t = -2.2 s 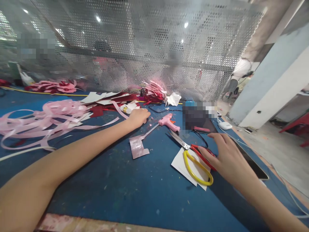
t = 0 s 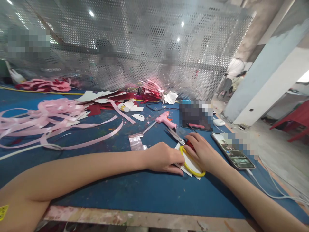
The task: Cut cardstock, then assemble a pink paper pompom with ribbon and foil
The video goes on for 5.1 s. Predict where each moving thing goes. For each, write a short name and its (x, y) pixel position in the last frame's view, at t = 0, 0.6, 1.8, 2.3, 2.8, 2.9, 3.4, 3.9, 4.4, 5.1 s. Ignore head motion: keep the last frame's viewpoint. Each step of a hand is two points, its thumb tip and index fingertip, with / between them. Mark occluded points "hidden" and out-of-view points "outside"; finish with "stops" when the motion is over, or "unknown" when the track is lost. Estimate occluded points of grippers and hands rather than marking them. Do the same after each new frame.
shiny pink foil sheet: (137, 143) (137, 143) (137, 143) (137, 143) (135, 150) (135, 151) (130, 149) (154, 155) (179, 144) (177, 140)
left hand: (182, 176)/(179, 166) (183, 166)/(179, 167) (179, 172)/(174, 174) (138, 164)/(140, 166) (134, 141)/(135, 139) (133, 141)/(134, 141) (130, 137)/(134, 139) (149, 146)/(151, 148) (171, 136)/(170, 139) (173, 131)/(172, 135)
right hand: (186, 145)/(184, 140) (187, 145)/(186, 143) (192, 158)/(191, 150) (201, 164)/(195, 153) (183, 141)/(179, 136) (180, 140)/(177, 136) (176, 139)/(173, 137) (171, 153)/(170, 145) (185, 152)/(178, 143) (181, 135)/(179, 143)

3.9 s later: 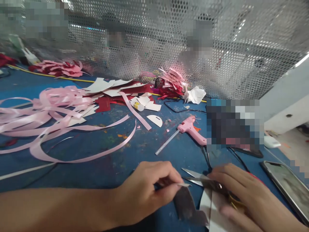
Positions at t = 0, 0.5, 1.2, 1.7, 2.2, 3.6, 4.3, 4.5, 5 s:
shiny pink foil sheet: (187, 205) (234, 194) (219, 174) (218, 164) (224, 167) (232, 174) stops
left hand: (179, 185)/(181, 188) (225, 183)/(218, 182) (215, 159)/(210, 162) (211, 148)/(206, 152) (220, 170)/(228, 170) (226, 177)/(231, 177) (231, 184)/(231, 184) (228, 181)/(229, 183) (227, 174)/(225, 181)
right hand: (218, 206)/(209, 181) (245, 213)/(232, 192) (228, 167)/(219, 175) (230, 169)/(224, 178) (227, 176)/(228, 195) (224, 185)/(223, 205) (224, 185)/(225, 207) stops

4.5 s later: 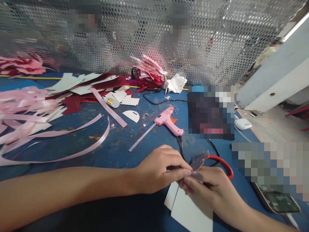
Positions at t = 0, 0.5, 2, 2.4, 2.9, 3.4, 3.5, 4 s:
shiny pink foil sheet: (198, 166) (197, 166) (196, 168) (194, 162) (196, 159) (205, 164) (206, 164) (204, 169)
left hand: (189, 173)/(192, 174) (188, 167)/(189, 172) (190, 167)/(191, 171) (188, 161)/(188, 165) (187, 172)/(192, 171) (191, 182)/(192, 174) (191, 180)/(192, 172) (190, 180)/(184, 174)
right hand: (186, 177)/(188, 196) (185, 176)/(188, 195) (185, 181)/(183, 193) (186, 179)/(182, 191) (203, 175)/(191, 186) (193, 168)/(195, 181) (192, 168)/(194, 182) (191, 172)/(194, 184)

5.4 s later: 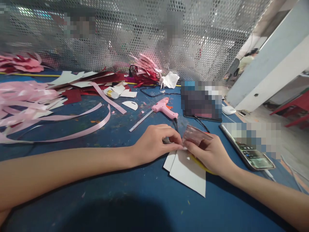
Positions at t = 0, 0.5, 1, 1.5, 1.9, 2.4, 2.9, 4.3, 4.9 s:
shiny pink foil sheet: (196, 137) (194, 136) (195, 140) (198, 138) (200, 142) (201, 141) (185, 134) (173, 137) (174, 138)
left hand: (183, 148)/(180, 146) (180, 145)/(178, 144) (183, 147)/(180, 149) (184, 148)/(184, 145) (186, 146)/(179, 139) (186, 146)/(174, 139) (185, 142)/(172, 135) (181, 137)/(187, 137) (181, 139)/(183, 141)
right hand: (187, 144)/(190, 151) (188, 144)/(193, 152) (188, 144)/(189, 152) (188, 142)/(185, 144) (190, 144)/(186, 148) (190, 142)/(188, 147) (188, 138)/(193, 122) (189, 140)/(189, 136) (188, 141)/(188, 138)

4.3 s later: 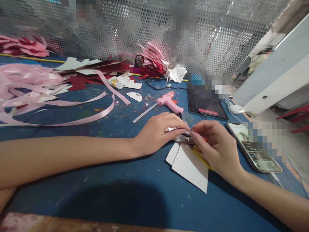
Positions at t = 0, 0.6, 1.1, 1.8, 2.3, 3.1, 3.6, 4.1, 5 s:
left hand: (186, 131)/(192, 131) (186, 134)/(187, 135) (186, 135)/(186, 138) (184, 137)/(185, 141) (189, 168)/(175, 170) (184, 135)/(188, 126) (179, 148)/(178, 154) (183, 141)/(184, 142) (189, 139)/(181, 122)
right hand: (193, 135)/(194, 131) (193, 136)/(192, 133) (191, 136)/(190, 135) (192, 139)/(184, 137) (193, 130)/(190, 136) (190, 133)/(189, 137) (189, 140)/(187, 141) (189, 140)/(189, 144) (190, 134)/(191, 140)

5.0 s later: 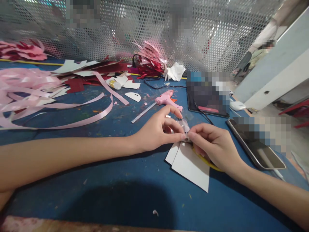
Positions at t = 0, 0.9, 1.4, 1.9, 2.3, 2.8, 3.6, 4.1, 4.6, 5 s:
pink ruffled pompom: hidden hidden hidden hidden hidden (145, 44) (190, 133) (190, 154) (190, 152) (192, 149)
small translucent tape piece: hidden (185, 133) (200, 122) (193, 128) (186, 129) (183, 128) (244, 105) (224, 155) (213, 161) (209, 153)
left hand: (188, 137)/(180, 120) (187, 138)/(176, 130) (123, 75)/(119, 68) (82, 43)/(78, 46) (137, 37)/(126, 24) (147, 40)/(142, 36) (192, 129)/(189, 118) (194, 162)/(194, 156) (194, 157)/(190, 152) (192, 153)/(198, 147)
right hand: (189, 132)/(190, 138) (186, 134)/(188, 140) (198, 124)/(198, 130) (193, 133)/(195, 135) (186, 129)/(187, 136) (185, 126)/(184, 136) (243, 107)/(242, 114) (229, 152)/(234, 162) (219, 159)/(221, 167) (213, 153)/(214, 159)

